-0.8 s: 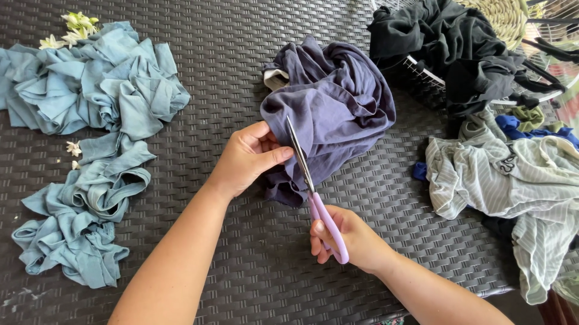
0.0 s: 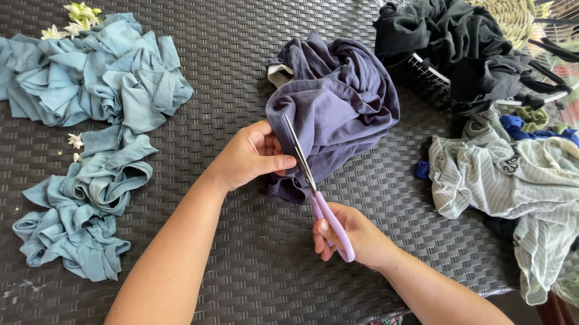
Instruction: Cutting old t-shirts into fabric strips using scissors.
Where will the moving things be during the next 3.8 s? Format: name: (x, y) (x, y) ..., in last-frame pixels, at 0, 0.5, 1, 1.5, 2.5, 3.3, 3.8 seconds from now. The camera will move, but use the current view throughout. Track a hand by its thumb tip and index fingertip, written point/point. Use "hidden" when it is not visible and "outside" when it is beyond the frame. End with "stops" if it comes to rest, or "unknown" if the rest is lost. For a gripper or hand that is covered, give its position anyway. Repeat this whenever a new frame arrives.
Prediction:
scissors with lilac handles: (315, 191) (314, 192) (307, 205) (308, 211) (309, 203) stops
dark purple t-shirt: (332, 108) (332, 108) (329, 112) (333, 113) (322, 118) (313, 113) (311, 112)
left hand: (290, 165)/(293, 141) (290, 169)/(293, 142) (272, 91)/(274, 79) (324, 36)/(322, 69) (232, 133)/(247, 135) (270, 178)/(272, 144) (273, 182)/(278, 149)
right hand: (318, 223)/(317, 229) (315, 225)/(316, 230) (321, 235)/(323, 239) (317, 236)/(336, 241) (317, 233)/(328, 240) stops

